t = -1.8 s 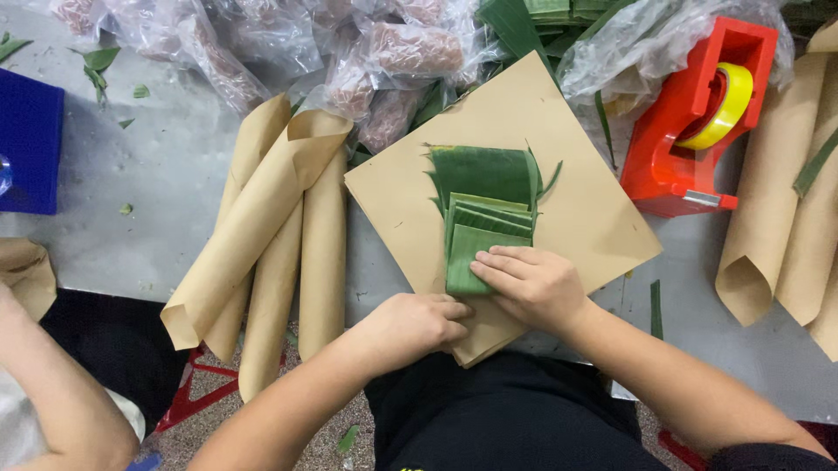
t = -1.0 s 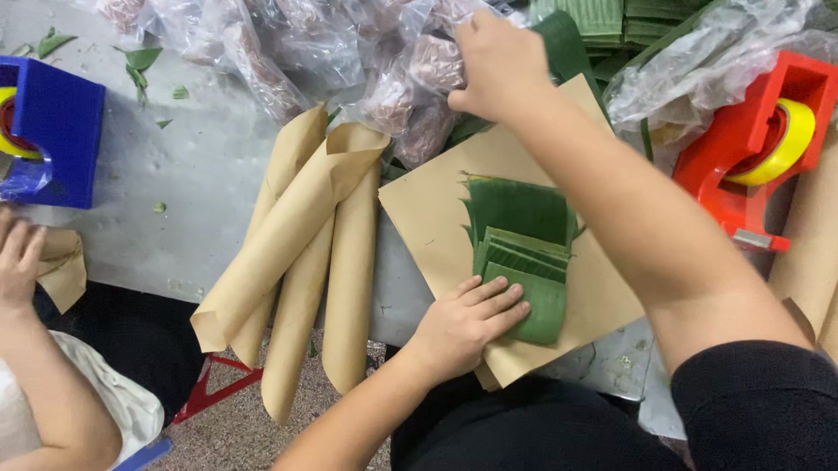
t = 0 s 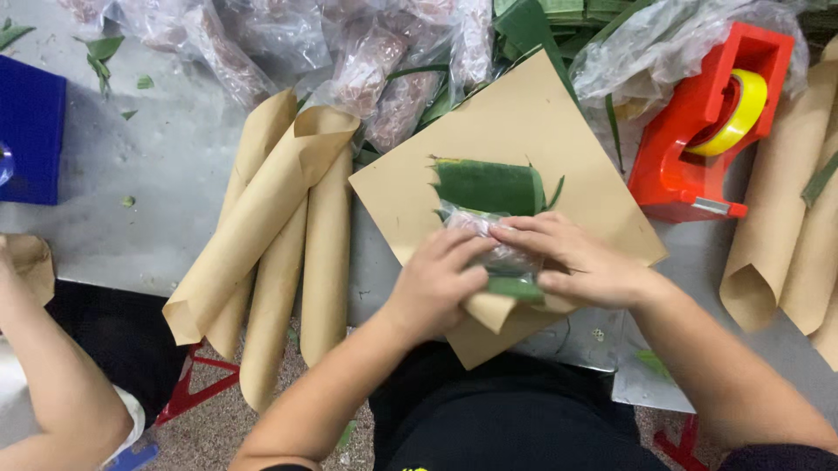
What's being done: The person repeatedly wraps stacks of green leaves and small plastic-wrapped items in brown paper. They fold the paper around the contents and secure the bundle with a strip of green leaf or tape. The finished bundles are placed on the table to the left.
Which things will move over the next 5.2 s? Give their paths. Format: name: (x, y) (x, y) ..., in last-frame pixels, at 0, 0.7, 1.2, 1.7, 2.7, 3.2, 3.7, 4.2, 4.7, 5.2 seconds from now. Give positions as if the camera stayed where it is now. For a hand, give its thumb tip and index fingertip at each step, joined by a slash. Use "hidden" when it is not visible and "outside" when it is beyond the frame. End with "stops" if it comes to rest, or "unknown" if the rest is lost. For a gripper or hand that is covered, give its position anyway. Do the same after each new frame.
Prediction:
brown paper sheet: (508, 196) (497, 184) (499, 192) (510, 172) (504, 255) (456, 230) (501, 231) (500, 227) (165, 145) (66, 186)
left hand: (472, 287)/(476, 277) (499, 191)/(500, 160) (487, 219)/(485, 184) (487, 187)/(491, 146) (494, 256)/(514, 210) (467, 305)/(472, 268) (501, 272)/(500, 232) (500, 279)/(494, 231) (230, 253)/(142, 217) (340, 239)/(339, 207)
right hand: (523, 285)/(498, 230) (500, 237)/(511, 192) (493, 216)/(513, 179) (511, 196)/(528, 151) (528, 293)/(515, 290) (726, 162)/(713, 177) (668, 240)/(653, 255) (510, 265)/(523, 260) (530, 115)/(539, 110) (549, 12)/outside

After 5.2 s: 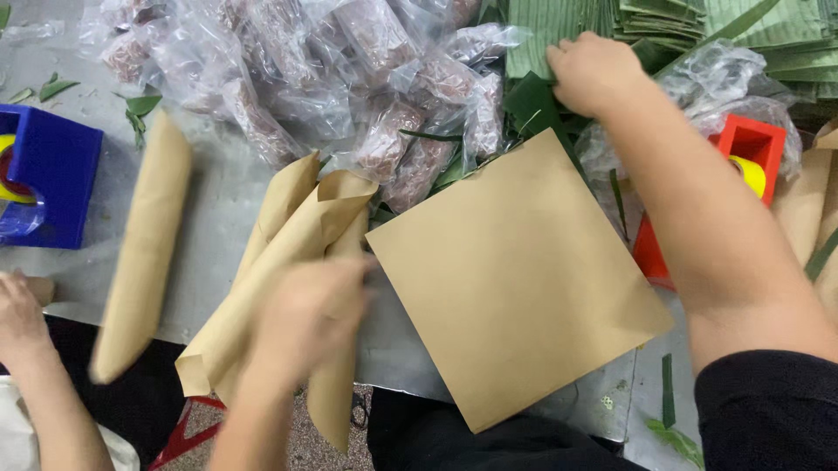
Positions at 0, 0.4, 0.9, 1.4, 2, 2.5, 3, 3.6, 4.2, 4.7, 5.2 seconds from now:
stack of green banana leaves: (547, 33) (546, 43) (543, 85) (511, 276) (506, 283) (502, 282) (503, 278) (498, 275) (523, 245) (434, 260) (459, 275)
left hand: (356, 296)/(357, 265) (496, 333)/(505, 301) (450, 239)/(494, 237) (497, 298)/(508, 280) (497, 307)/(503, 285) (497, 311)/(503, 291) (498, 312)/(506, 293) (495, 310)/(502, 289) (495, 307)/(460, 254) (430, 270)/(473, 258) (428, 266)/(490, 264)
right hand: (560, 85)/(559, 57) (555, 61)/(561, 47) (555, 176)/(562, 172) (630, 460)/(649, 466) (637, 460)/outside outside/(625, 469) (642, 466)/(621, 468) outside (512, 302)/(514, 282) (532, 78)/(538, 59) (538, 182)/(549, 188)

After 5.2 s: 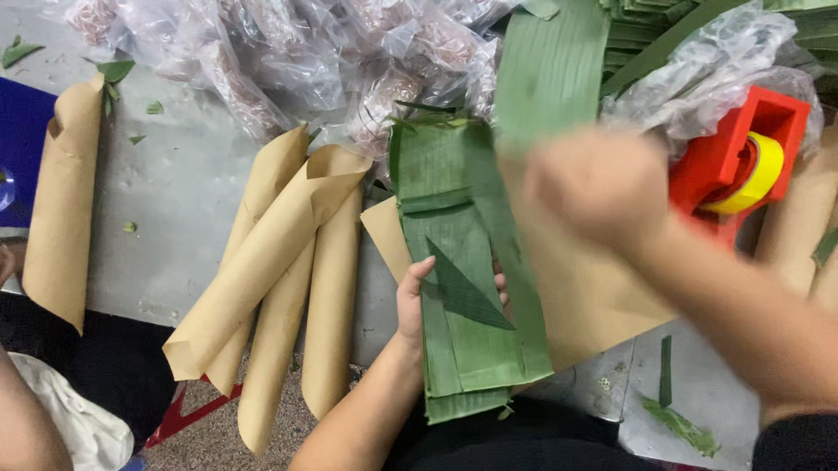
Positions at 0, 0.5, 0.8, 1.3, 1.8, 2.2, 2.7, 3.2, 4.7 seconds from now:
stack of green banana leaves: (461, 268) (504, 268) (430, 222) (530, 249) (571, 295) (500, 401) (559, 251) (524, 267) (516, 305)
plastic-wrapped pink meat packet: (386, 102) (386, 102) (386, 102) (386, 102) (386, 102) (386, 102) (386, 102) (386, 102) (530, 143)
left hand: (427, 257)/(493, 255) (491, 302)/(507, 282) (470, 271)/(466, 255) (542, 344)/(546, 303) (513, 324)/(526, 303) (513, 346)/(524, 321) (499, 414)/(504, 379) (465, 406)/(471, 388) (500, 371)/(521, 337)
right hand: (546, 169)/(558, 176) (585, 298)/(584, 263) (645, 310)/(644, 289) (578, 295)/(593, 244) (601, 309)/(584, 265) (599, 402)/(574, 357) (559, 319)/(549, 299) (514, 331)/(504, 306) (539, 154)/(527, 128)

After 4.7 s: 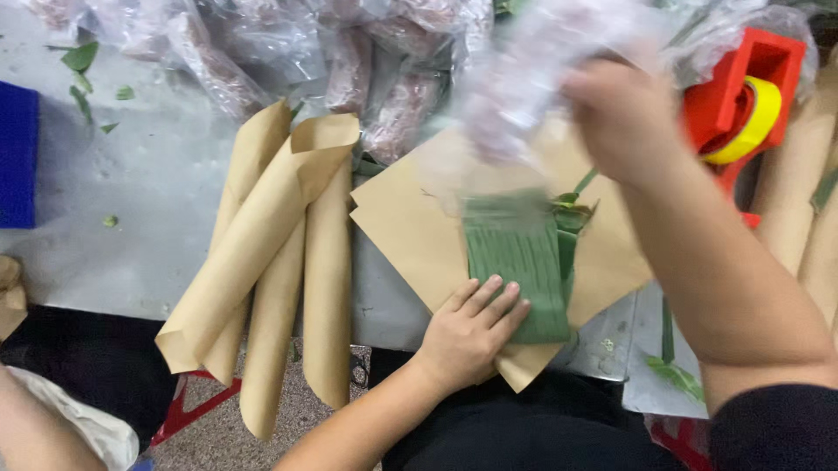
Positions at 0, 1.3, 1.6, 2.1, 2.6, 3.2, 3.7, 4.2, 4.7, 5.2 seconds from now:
brown paper sheet: (513, 242) (542, 227) (539, 222) (540, 214) (555, 188) (563, 128) (659, 336) (562, 253) (554, 260) (486, 267)
stack of green banana leaves: (517, 268) (559, 195) (564, 188) hidden hidden hidden hidden hidden hidden hidden
left hand: (505, 335)/(524, 299) (539, 214)/(535, 208) (531, 198)/(529, 190) (512, 222)/(519, 198) (531, 202)/(539, 160) (534, 140)/(545, 115) (560, 310)/(580, 257) (548, 296)/(539, 251) (551, 299)/(526, 218) (446, 238)/(507, 253)
right hand: (534, 101)/(521, 74) (549, 253)/(570, 196) (535, 268)/(542, 213) (542, 241)/(553, 197) (554, 221)/(576, 188) (554, 161)/(579, 144) (619, 258)/(608, 267) (758, 220)/(748, 232) (609, 296)/(597, 301) (498, 308)/(505, 297)

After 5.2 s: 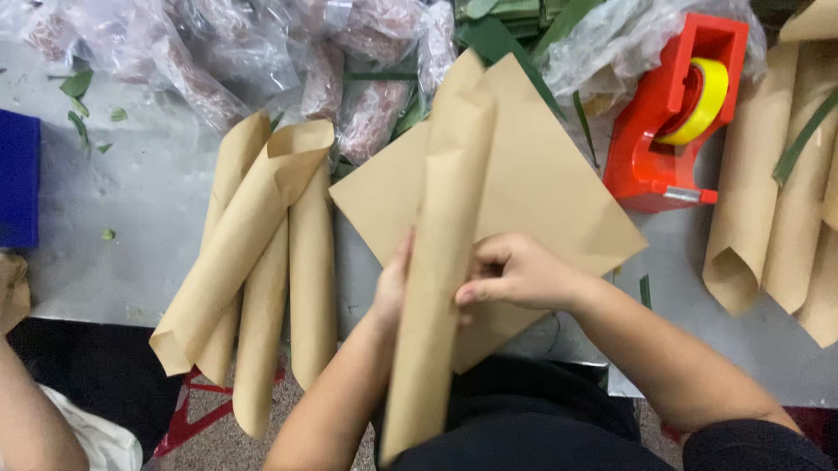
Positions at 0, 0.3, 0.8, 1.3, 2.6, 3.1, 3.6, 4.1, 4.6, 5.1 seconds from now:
brown paper sheet: (439, 255) (137, 171) (51, 227) stops
stack of green banana leaves: hidden outside outside (473, 10) (452, 219) (446, 216) (476, 337) (503, 219) (469, 225) (475, 225)
left hand: (408, 232)/(470, 244) (211, 262)/(128, 229) (195, 208)/(168, 194) (413, 193)/(463, 186) (440, 228)/(459, 218) (460, 247)/(461, 221) (435, 246)/(480, 254) (463, 263)/(447, 239) (437, 356)/(443, 345) (438, 349)/(449, 339)
right hand: (458, 296)/(466, 286) (495, 60)/(483, 31) outside (511, 43)/(521, 33) outside (498, 286)/(507, 246) (508, 335)/(476, 310) (533, 244)/(527, 216) (486, 290)/(459, 274) (479, 298)/(460, 273)

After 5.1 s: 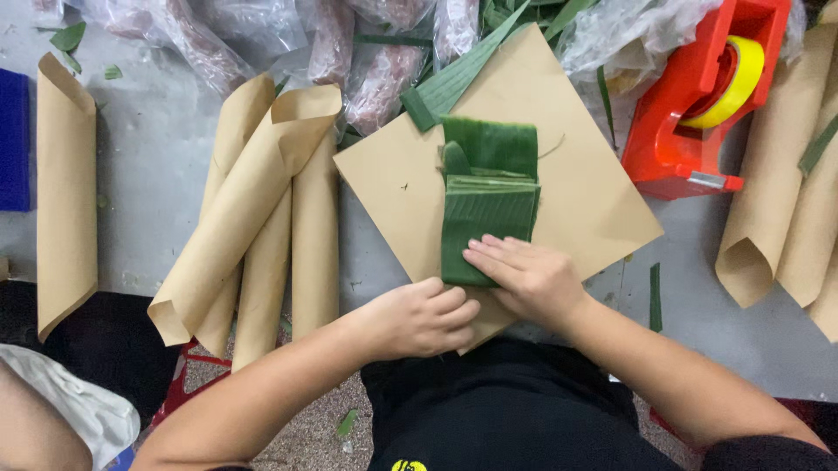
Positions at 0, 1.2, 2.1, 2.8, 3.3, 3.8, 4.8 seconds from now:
stack of green banana leaves: (490, 203) (485, 215) (490, 238) (497, 223) (499, 218) (510, 159) hidden
pointed green leaf scrap: (458, 76) (439, 157) (485, 259) (515, 280) hidden hidden hidden
plastic-wrapped pink meat packet: (384, 86) (384, 86) (453, 99) (529, 215) (495, 237) hidden hidden
left hand: (446, 331)/(457, 321) (471, 287)/(483, 260) (477, 299)/(484, 279) (473, 304)/(484, 286) (479, 291)/(487, 278) (522, 181)/(520, 173) (502, 204)/(504, 149)
right hand: (490, 280)/(471, 253) (490, 196)/(478, 173) (477, 150)/(454, 64) (531, 238)/(568, 189) (514, 255)/(515, 227) (526, 220)/(529, 165) (523, 189)/(537, 165)

